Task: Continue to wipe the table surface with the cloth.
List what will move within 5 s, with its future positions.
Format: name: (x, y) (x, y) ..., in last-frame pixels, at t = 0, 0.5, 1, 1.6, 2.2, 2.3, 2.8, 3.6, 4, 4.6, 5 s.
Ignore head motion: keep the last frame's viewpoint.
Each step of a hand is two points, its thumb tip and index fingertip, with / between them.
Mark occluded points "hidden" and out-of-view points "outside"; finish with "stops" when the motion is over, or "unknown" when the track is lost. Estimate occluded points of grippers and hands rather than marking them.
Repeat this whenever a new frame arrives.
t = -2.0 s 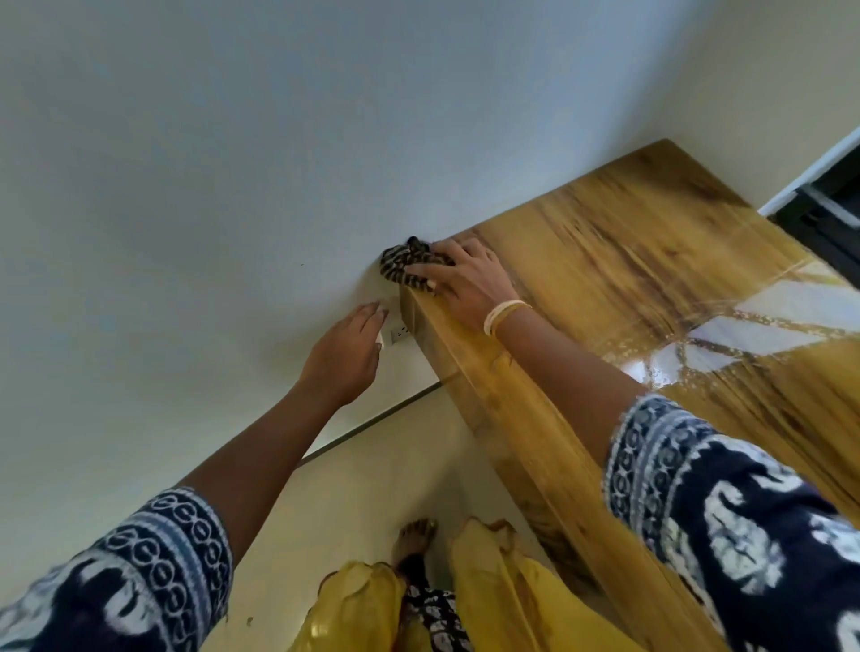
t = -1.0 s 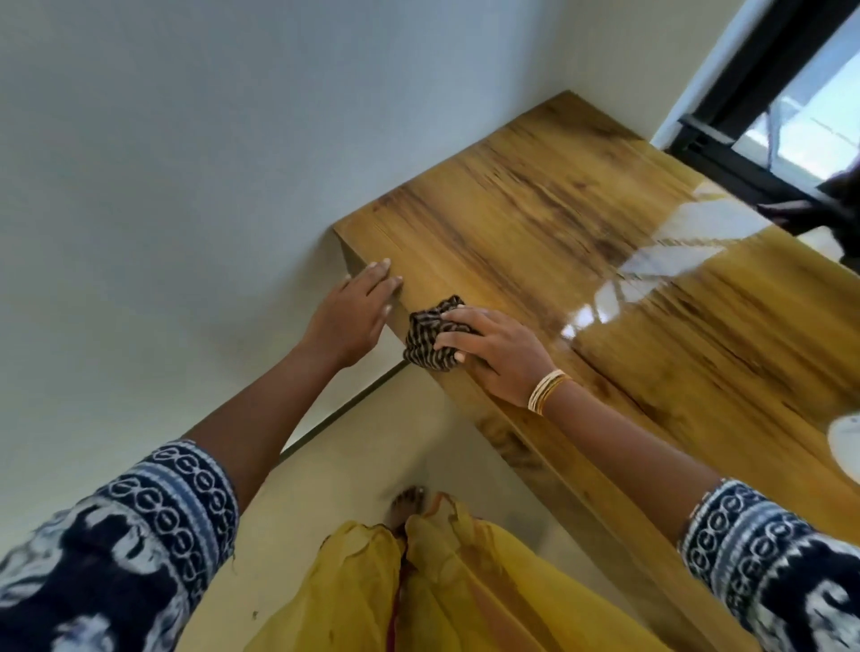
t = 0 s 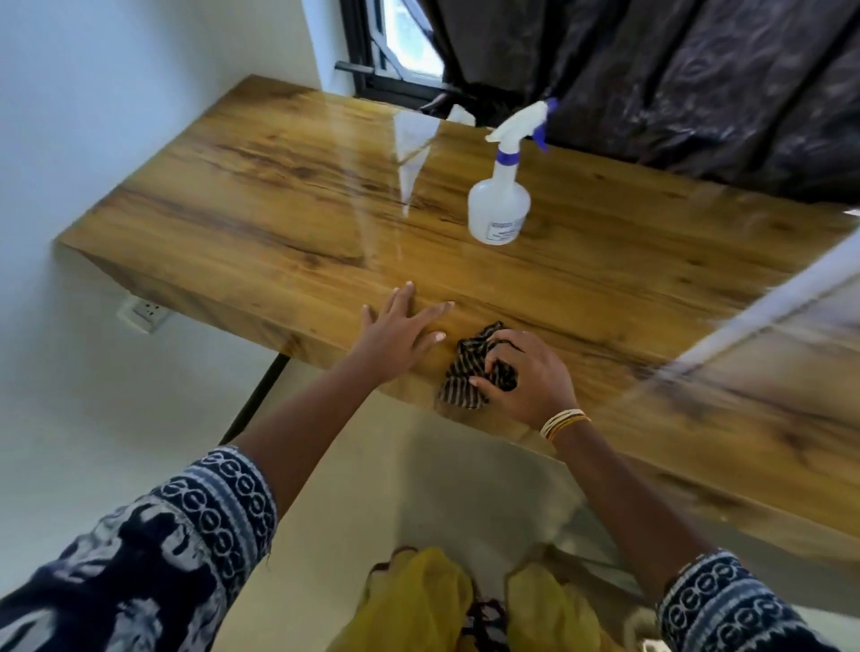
dark striped cloth: (476, 366) (692, 393) outside outside (745, 280) (738, 264) (728, 234) (745, 238) (843, 258) (856, 259) (716, 232)
left hand: (440, 334)/(447, 304) (641, 400)/(642, 354) (769, 453)/(770, 404) (758, 432)/(766, 387) (666, 269)/(668, 260) (664, 253)/(668, 243) (681, 204)/(683, 193) (693, 214)/(661, 167) (687, 218)/(657, 168) (690, 216)/(659, 166) (680, 198)/(649, 171)
right hand: (474, 383)/(492, 373) (714, 407)/(707, 384) outside outside (783, 244)/(733, 255) (776, 222)/(733, 244) (757, 176)/(779, 173) (752, 197)/(742, 193) outside outside (746, 186)/(740, 201)

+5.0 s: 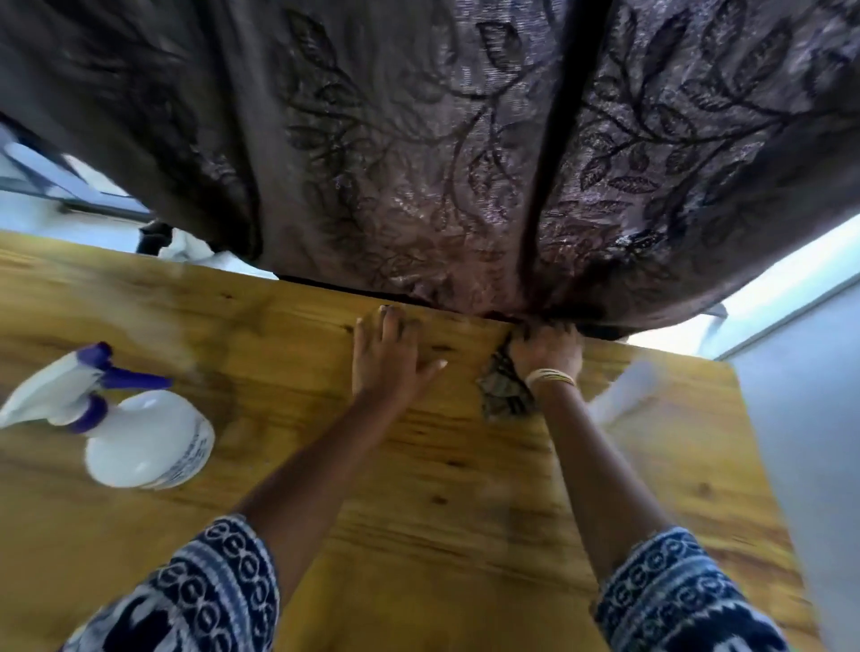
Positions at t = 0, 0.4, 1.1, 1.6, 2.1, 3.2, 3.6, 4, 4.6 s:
dark striped cloth: (505, 382) (366, 360) (345, 339) (444, 345) (366, 336) (525, 377) (524, 381) (548, 374) (564, 357)
left hand: (445, 358)/(412, 317) (332, 369)/(304, 327) (341, 367)/(303, 316) (346, 370)/(304, 312) (351, 366)/(303, 305) (511, 430)/(490, 326) stops
right hand: (523, 331)/(529, 336) (354, 315)/(356, 293) (309, 286)/(315, 293) (438, 299)/(448, 304) (365, 283)/(376, 295) (545, 328)/(542, 325) (530, 342)/(528, 327) (551, 342)/(546, 317) (566, 315)/(564, 323)

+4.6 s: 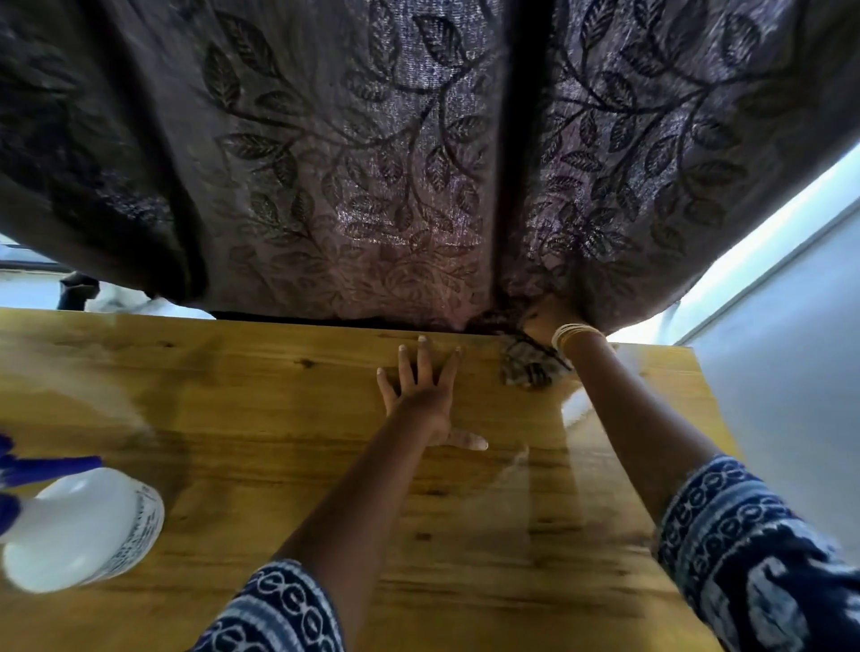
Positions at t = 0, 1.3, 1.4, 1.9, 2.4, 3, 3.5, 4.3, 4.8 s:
dark striped cloth: (532, 360) (347, 490) (288, 533) outside outside outside outside outside (52, 350)
left hand: (486, 449)/(453, 347) (295, 517)/(290, 468) (250, 559)/(247, 505) outside outside outside outside outside (26, 397)/(41, 307)
right hand: (528, 318)/(527, 326) (353, 486)/(343, 449) (299, 536)/(286, 490) outside outside outside outside outside unknown

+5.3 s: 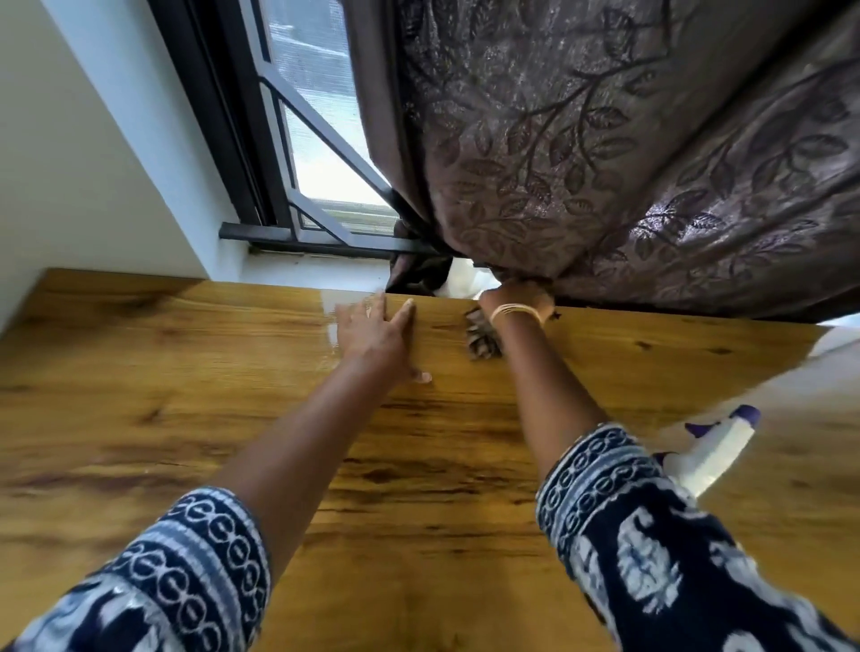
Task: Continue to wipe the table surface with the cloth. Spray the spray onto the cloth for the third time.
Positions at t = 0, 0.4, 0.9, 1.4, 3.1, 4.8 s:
dark striped cloth: (482, 333) (331, 347) (271, 365) (232, 544) outside hidden
white spray bottle with blue trigger: (699, 460) (699, 460) (699, 460) (699, 460) (699, 460) outside
left hand: (428, 376)/(411, 298) (273, 386)/(224, 298) (239, 387)/(215, 308) (108, 566)/(113, 509) (614, 585)/(584, 511) outside
right hand: (481, 289)/(496, 288) (308, 292)/(311, 283) (267, 349)/(238, 311) (224, 555)/(174, 518) outside unknown

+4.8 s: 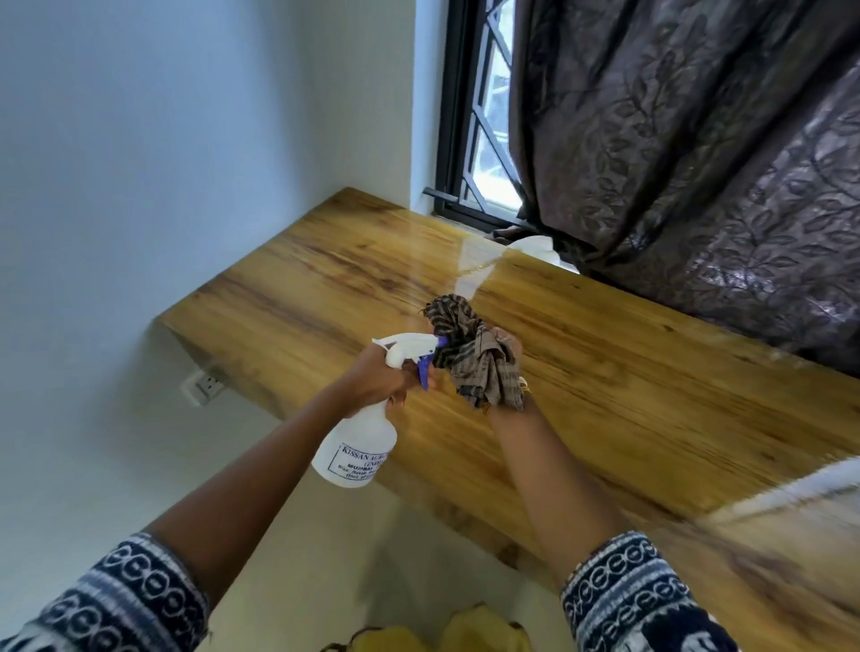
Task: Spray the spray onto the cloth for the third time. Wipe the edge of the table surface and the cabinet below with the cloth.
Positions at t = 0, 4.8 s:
white spray bottle with blue trigger: (365, 428) (277, 455)
left hand: (402, 383)/(429, 361) (258, 403)/(250, 374)

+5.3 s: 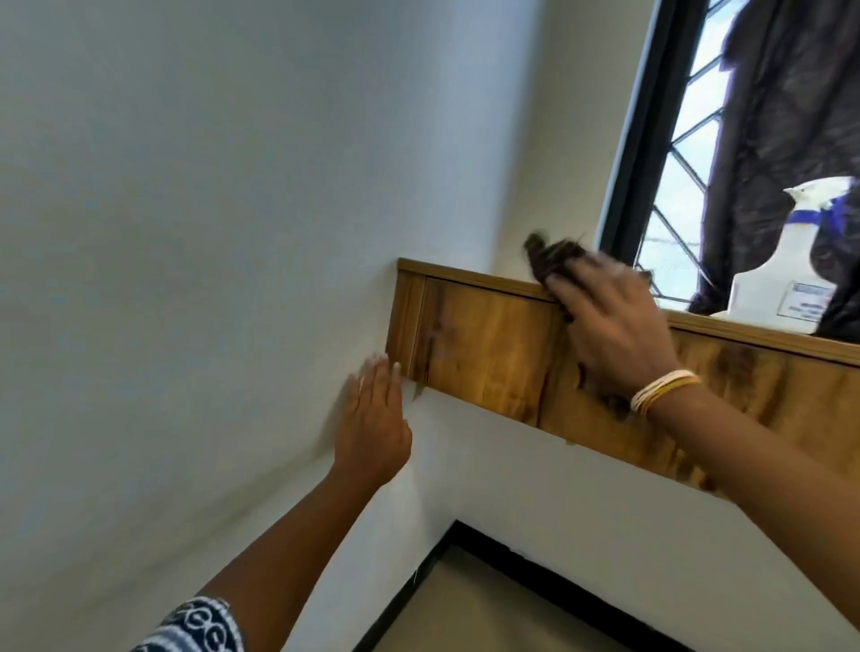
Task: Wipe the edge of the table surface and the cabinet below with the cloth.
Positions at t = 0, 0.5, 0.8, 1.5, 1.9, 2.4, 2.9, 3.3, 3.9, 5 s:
dark striped cloth: (558, 269) (494, 393) (478, 367) (452, 346) (419, 375) (395, 366) (400, 379) (446, 306) (441, 352) (546, 298)
left hand: (402, 425)/(389, 371) (388, 428)/(383, 372) (401, 423)/(392, 368) (402, 421)/(389, 361) (412, 431)/(389, 364) (413, 435)/(387, 366) (415, 436)/(391, 368) (407, 392)/(400, 350) (436, 284)/(444, 266) (435, 294)/(429, 251)
right hand: (583, 307)/(564, 274) (535, 401)/(500, 368) (532, 422)/(490, 365) (495, 355)/(466, 324) (440, 378)/(415, 349) (413, 388)/(390, 363) (423, 395)/(398, 368) (486, 335)/(469, 295) (478, 377)/(448, 352) (586, 313)/(562, 271)

